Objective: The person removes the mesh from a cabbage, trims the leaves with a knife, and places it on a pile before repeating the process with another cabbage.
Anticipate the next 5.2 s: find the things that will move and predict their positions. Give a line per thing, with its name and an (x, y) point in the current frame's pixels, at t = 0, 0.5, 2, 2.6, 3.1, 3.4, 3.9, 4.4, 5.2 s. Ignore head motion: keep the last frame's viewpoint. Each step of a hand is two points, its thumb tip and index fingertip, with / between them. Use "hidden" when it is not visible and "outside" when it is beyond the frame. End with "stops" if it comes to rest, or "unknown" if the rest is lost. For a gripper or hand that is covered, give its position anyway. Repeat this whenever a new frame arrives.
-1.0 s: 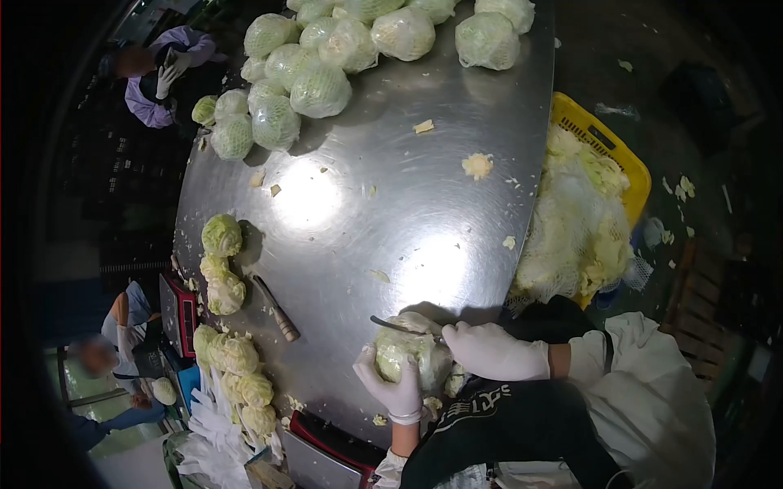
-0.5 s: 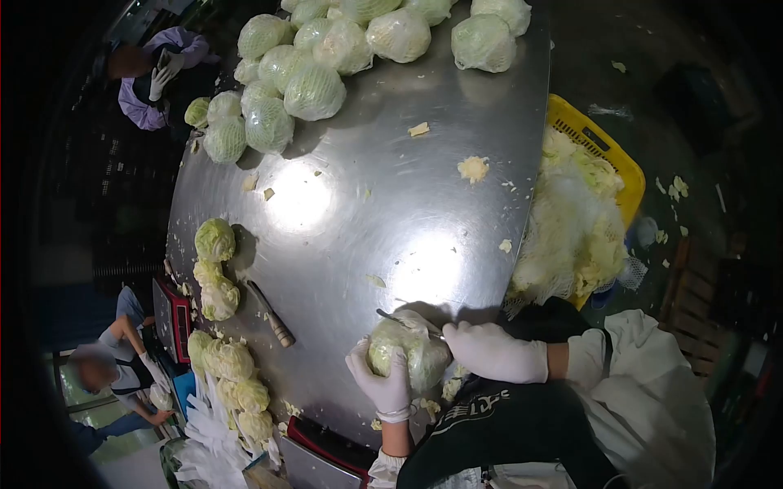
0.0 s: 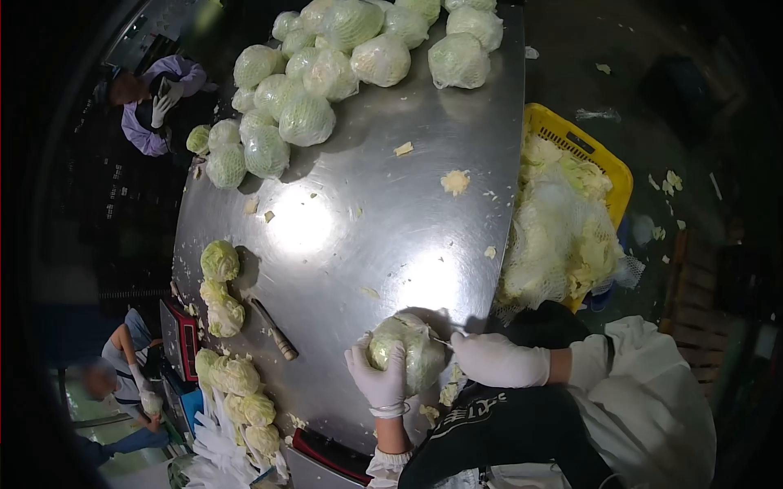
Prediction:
green cabbage: (405, 352) (402, 391) (364, 409) (398, 370) (378, 394) (410, 395) (369, 367) (392, 350) (390, 337)
curved knife with wooden handle: (445, 342) (410, 333) (356, 362) (431, 313) (515, 251) (694, 131) (537, 262) (408, 337) (385, 317)
white foam mesh wrap: (410, 348) (414, 370) (390, 373) (438, 343) (446, 327) (562, 222) (536, 241) stops
left hand: (400, 343)/(371, 337) (406, 413)/(362, 390) (371, 419)/(342, 404) (370, 390)/(391, 351) (356, 389)/(366, 359) (373, 394)/(389, 357) (389, 382)/(328, 364) (422, 364)/(368, 353) (402, 337)/(356, 332)
right hand: (464, 354)/(464, 345) (423, 367)/(425, 353) (365, 397)/(357, 394) (414, 363)/(417, 365) (503, 256)/(490, 259) (666, 126)/(655, 121) (572, 203)/(578, 183) (434, 348)/(421, 315) (401, 312)/(399, 304)

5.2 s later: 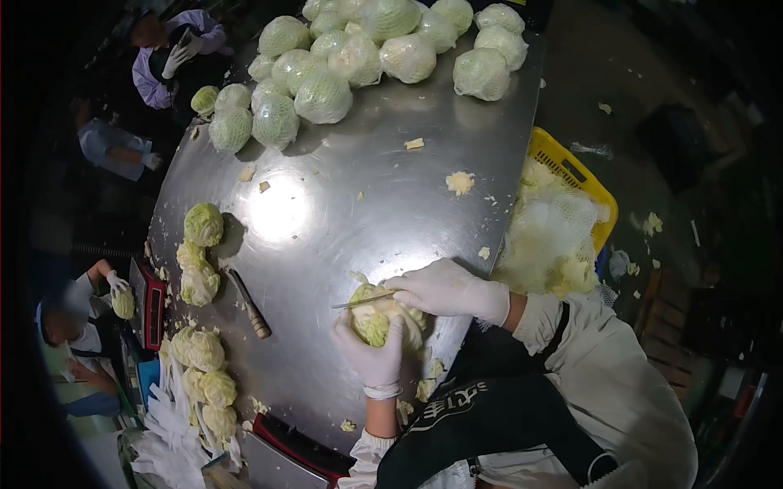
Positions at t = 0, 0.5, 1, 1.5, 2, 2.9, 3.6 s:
green cabbage: (384, 318) (375, 363) (400, 351) (361, 376) (379, 348) (387, 320) (392, 353)
curved knife with wooden handle: (382, 297) (428, 254) (416, 313) (402, 332) (413, 341) (397, 308) (396, 306)
left hand: (397, 319)/(349, 309) (385, 384)/(343, 360) (431, 368)/(378, 340) (370, 390)/(326, 365) (387, 381)/(362, 369) (415, 328)/(364, 320) (411, 372)/(360, 360)
right hand: (399, 293)/(397, 286) (436, 269)/(437, 253) (410, 328)/(409, 308) (395, 342)/(382, 313) (399, 369)/(382, 315) (422, 316)/(418, 294) (411, 334)/(408, 275)

